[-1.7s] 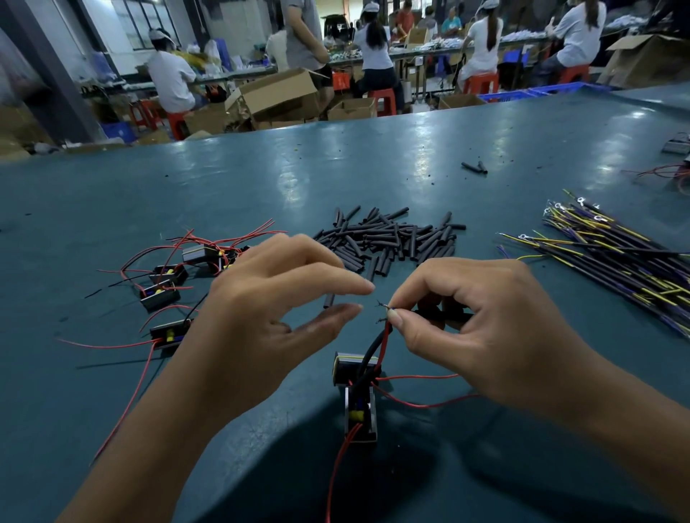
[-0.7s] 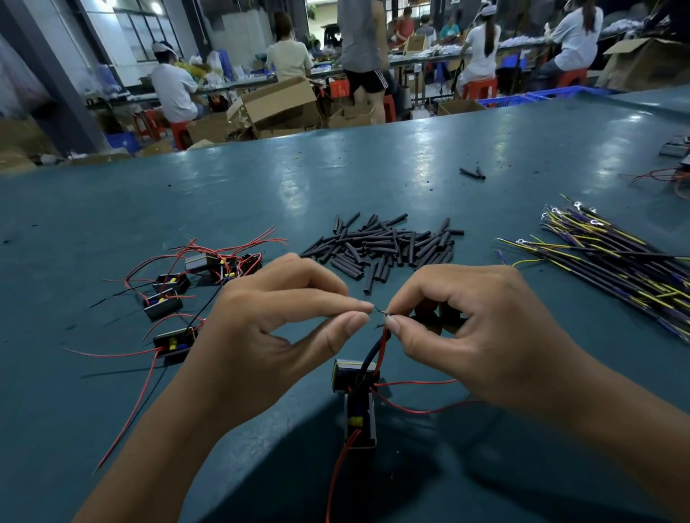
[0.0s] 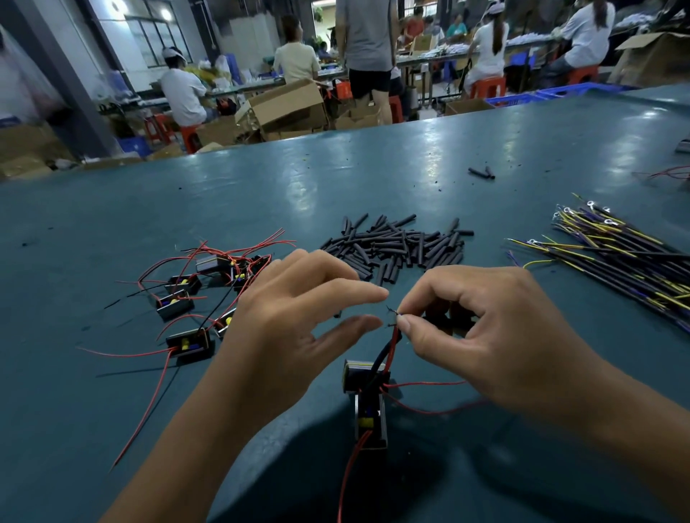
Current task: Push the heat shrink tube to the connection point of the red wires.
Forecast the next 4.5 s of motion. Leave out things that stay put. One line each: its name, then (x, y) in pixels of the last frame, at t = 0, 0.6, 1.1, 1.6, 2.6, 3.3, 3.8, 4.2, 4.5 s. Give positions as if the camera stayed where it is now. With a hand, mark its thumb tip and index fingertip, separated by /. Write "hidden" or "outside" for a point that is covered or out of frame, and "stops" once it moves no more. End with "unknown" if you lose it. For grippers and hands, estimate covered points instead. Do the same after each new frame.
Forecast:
left hand: (374, 311)/(374, 289) (376, 305)/(371, 303) (382, 312)/(375, 329) (375, 325)/(374, 347) (373, 303)/(374, 310) (377, 307)/(373, 312) (378, 315)/(371, 326) (418, 346)/(386, 331) (387, 327)/(379, 335)
right hand: (400, 323)/(404, 333) (397, 329)/(404, 337) (398, 330)/(404, 338) (393, 325)/(401, 333) (395, 336)/(399, 343) (393, 338)/(400, 346) (395, 332)/(402, 340) (402, 298)/(411, 313) (406, 302)/(405, 290)

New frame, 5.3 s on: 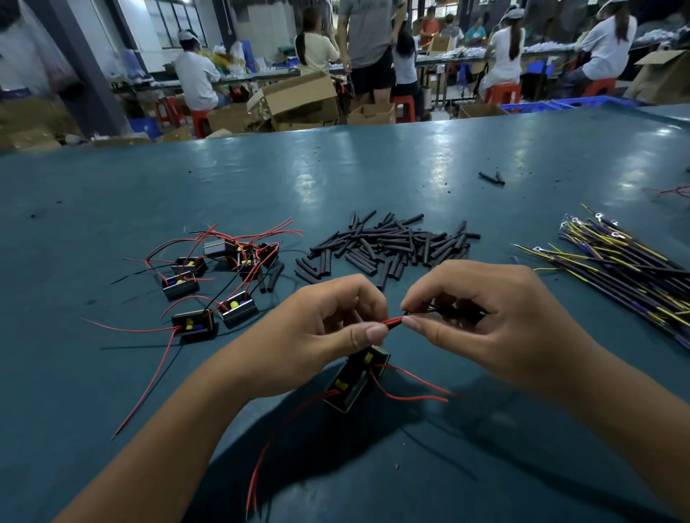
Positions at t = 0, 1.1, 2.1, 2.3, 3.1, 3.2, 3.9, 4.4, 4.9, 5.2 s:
joined black components with sleeved cable: (356, 378) (356, 383) (350, 382) (351, 374) (344, 374) (343, 381) (336, 373) (357, 362) (358, 366) (355, 368)
left hand: (387, 334)/(384, 326) (398, 326)/(389, 316) (395, 323)/(403, 304) (393, 322)/(402, 307) (388, 317)/(400, 305) (397, 326)/(409, 321) (391, 318)/(395, 312) (402, 312)/(398, 305) (407, 310)/(406, 298) (400, 302)/(395, 299)
right hand: (407, 318)/(409, 312) (419, 308)/(416, 305) (431, 291)/(424, 269) (442, 286)/(428, 272) (414, 308)/(411, 288) (417, 308)/(411, 290) (420, 300)/(411, 300) (413, 297)/(415, 301) (420, 297)/(415, 278) (431, 286)/(422, 277)

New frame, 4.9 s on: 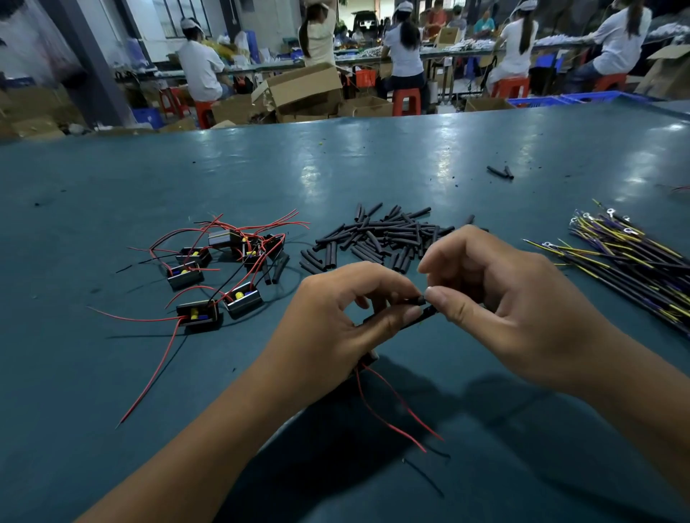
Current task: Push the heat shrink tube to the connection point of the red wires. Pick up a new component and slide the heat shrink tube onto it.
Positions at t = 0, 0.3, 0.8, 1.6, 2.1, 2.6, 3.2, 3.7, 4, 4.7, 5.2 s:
joined black components with sleeved cable: (364, 361) (361, 363) (335, 376) (347, 361) (337, 366) (401, 290) (437, 313) (523, 191) (521, 200) (524, 194) (524, 194)
black component with long red wires: (198, 315) (198, 315) (198, 315) (198, 315) (198, 315) (198, 315) (198, 315) (198, 315) (198, 315) (198, 315) (202, 300)
left hand: (415, 306)/(413, 293) (408, 298)/(403, 294) (390, 293)/(405, 283) (390, 294)/(385, 285) (368, 269)/(366, 273) (409, 293)/(399, 286) (337, 256)/(355, 271) (349, 265)/(358, 285) (358, 265)/(363, 284) (280, 241)/(279, 237) (229, 294)/(217, 288)
right hand: (429, 293)/(424, 274) (440, 282)/(431, 273) (438, 282)/(440, 289) (436, 278)/(437, 286) (412, 288)/(412, 308) (411, 272)/(411, 306) (479, 194)/(483, 222) (560, 115)/(561, 125) (554, 168)/(544, 165) (333, 266)/(348, 280) (322, 306)/(336, 311)

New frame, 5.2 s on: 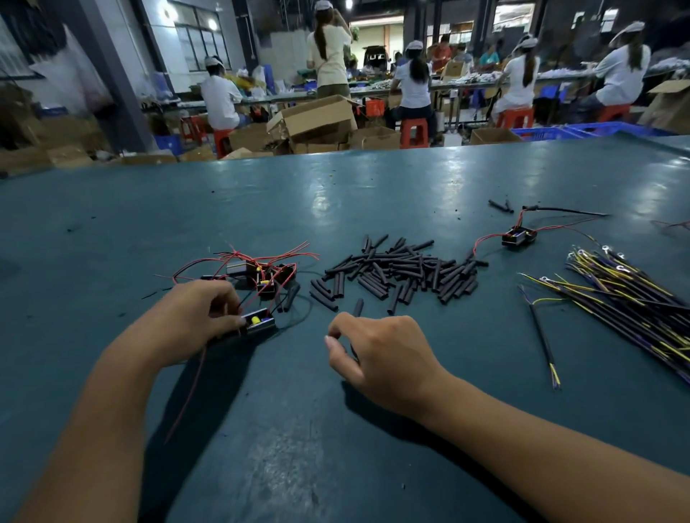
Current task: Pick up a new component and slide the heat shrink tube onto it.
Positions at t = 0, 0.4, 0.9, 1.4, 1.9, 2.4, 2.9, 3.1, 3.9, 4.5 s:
black component with long red wires: (221, 329) (254, 311) (344, 326) (373, 278) (413, 255) (457, 335) (487, 365) (487, 365) (487, 365) hidden
black component with red and black wires: (258, 321) (283, 311) (291, 318) (300, 325) (327, 290) (371, 345) (340, 359) (345, 362) (354, 354) (356, 359)
left hand: (244, 322)/(234, 317) (249, 312)/(243, 307) (336, 321)/(337, 317) (305, 310)/(312, 303) (254, 308)/(263, 298) (351, 351)/(386, 312) (365, 376)/(365, 347) (376, 384)/(376, 348) (389, 345)/(390, 353) (392, 352)/(387, 350)
right hand: (329, 337)/(342, 342) (330, 334)/(340, 336) (334, 310)/(343, 322) (372, 264)/(367, 265) (421, 239)/(394, 237) (458, 323)/(441, 317) (508, 276)/(489, 274) (445, 346)/(430, 319) (427, 361)/(433, 358) (421, 366)/(427, 365)

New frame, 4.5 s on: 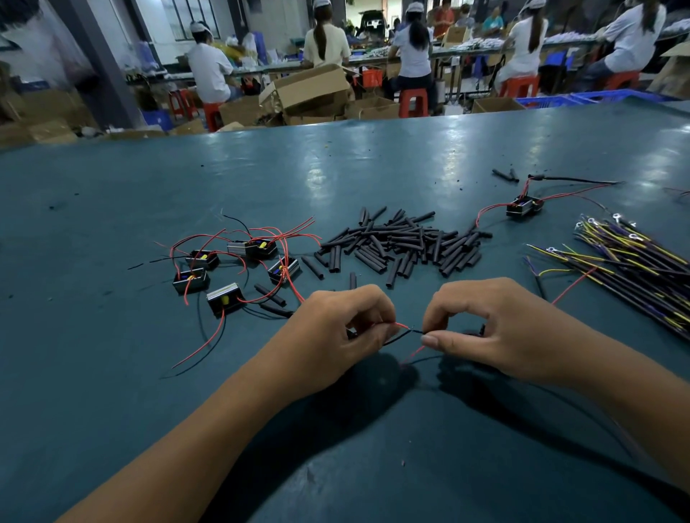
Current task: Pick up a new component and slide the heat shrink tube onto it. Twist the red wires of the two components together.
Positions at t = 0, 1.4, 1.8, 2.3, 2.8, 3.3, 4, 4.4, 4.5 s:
black component with red and black wires: (354, 334) (350, 338) (351, 339) (357, 353) (344, 357) (330, 361) (332, 368) (337, 380) (332, 387)
left hand: (393, 327)/(387, 325) (386, 332)/(396, 330) (402, 345)/(399, 335) (390, 316)/(400, 328) (368, 301)/(368, 312) (316, 337)/(348, 324) (340, 377)/(339, 344) (344, 387)/(342, 353) (361, 367)/(355, 340)
right hand: (423, 341)/(430, 340) (419, 349)/(423, 350) (423, 333)/(429, 338) (428, 326)/(435, 332) (432, 346)/(434, 348) (457, 315)/(453, 317) (429, 352)/(426, 343) (428, 324)/(439, 330) (430, 320)/(434, 324)

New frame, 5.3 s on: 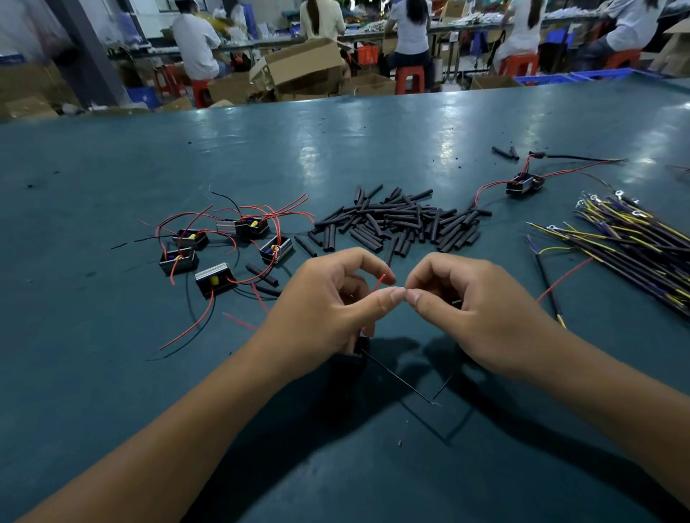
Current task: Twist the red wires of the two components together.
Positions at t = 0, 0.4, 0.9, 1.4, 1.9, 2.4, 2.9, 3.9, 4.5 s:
black component with long red wires: (461, 347) (460, 349) (475, 352) (479, 354) (473, 352) stops
black component with red and black wires: (350, 356) (359, 352) (370, 350) (374, 355) (373, 354) (378, 356) (381, 354) (384, 356) (387, 362)
left hand: (398, 289)/(386, 290) (375, 286)/(373, 299) (400, 294)/(395, 304) (397, 288)/(401, 308) (398, 287)/(400, 306) (402, 287)/(404, 303) (406, 287)/(405, 306) (394, 288)/(413, 273) (396, 296)/(411, 282)
right hand: (405, 294)/(413, 306) (406, 296)/(413, 308) (417, 278)/(414, 287) (422, 270)/(423, 282) (410, 272)/(411, 283) (411, 271)/(409, 284) (408, 276)/(411, 286) (404, 305)/(409, 308) (409, 304)/(412, 306)

